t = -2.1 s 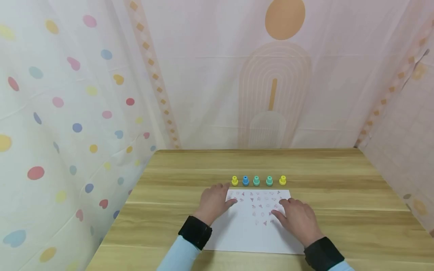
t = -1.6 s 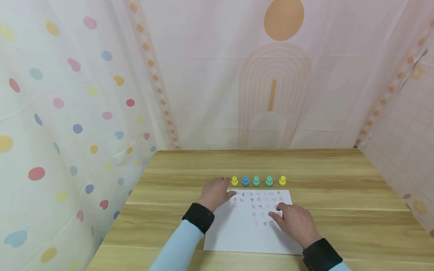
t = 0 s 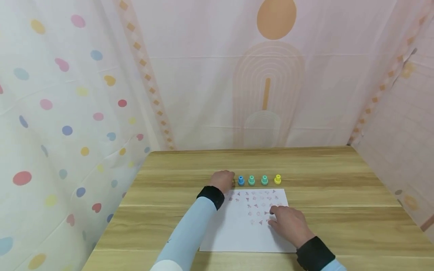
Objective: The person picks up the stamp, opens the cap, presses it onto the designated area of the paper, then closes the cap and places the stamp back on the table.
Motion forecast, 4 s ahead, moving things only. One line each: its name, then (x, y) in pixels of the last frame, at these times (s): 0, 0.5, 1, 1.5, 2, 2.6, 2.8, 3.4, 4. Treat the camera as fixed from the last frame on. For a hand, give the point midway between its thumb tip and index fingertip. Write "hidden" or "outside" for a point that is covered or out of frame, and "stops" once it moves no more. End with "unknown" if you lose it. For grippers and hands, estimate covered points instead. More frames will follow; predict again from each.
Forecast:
yellow stamp: (233, 181) (230, 182) (227, 180) (229, 182) (237, 189) (250, 195) (253, 196) (257, 199) (257, 197)
left hand: (222, 181) (220, 181) (218, 180) (220, 184) (229, 189) (240, 196) (243, 198) (248, 201) (247, 199)
right hand: (260, 218) (259, 217) (259, 216) (258, 214) (258, 211) (253, 202) (252, 197) stops

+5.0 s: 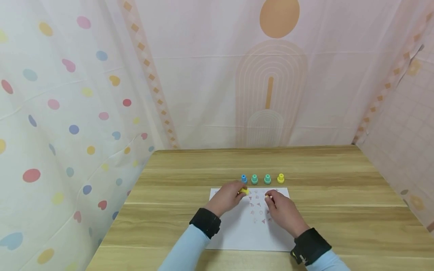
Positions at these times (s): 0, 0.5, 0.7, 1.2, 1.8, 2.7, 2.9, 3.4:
yellow stamp: (245, 192) (241, 197) (241, 199) (243, 202) (244, 202) hidden hidden (244, 202)
left hand: (236, 192) (231, 199) stops

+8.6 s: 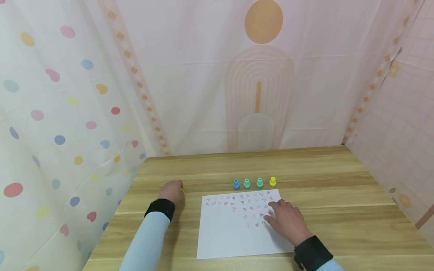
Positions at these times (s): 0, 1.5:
left hand: (172, 190) (192, 180)

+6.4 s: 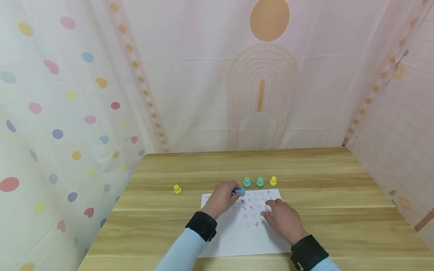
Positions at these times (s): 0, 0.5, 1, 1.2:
blue stamp: (239, 192) (246, 197) (253, 202) (254, 202)
left hand: (231, 192) (237, 198) (245, 203) (246, 203)
right hand: (254, 208) (251, 202) (246, 198) (247, 199)

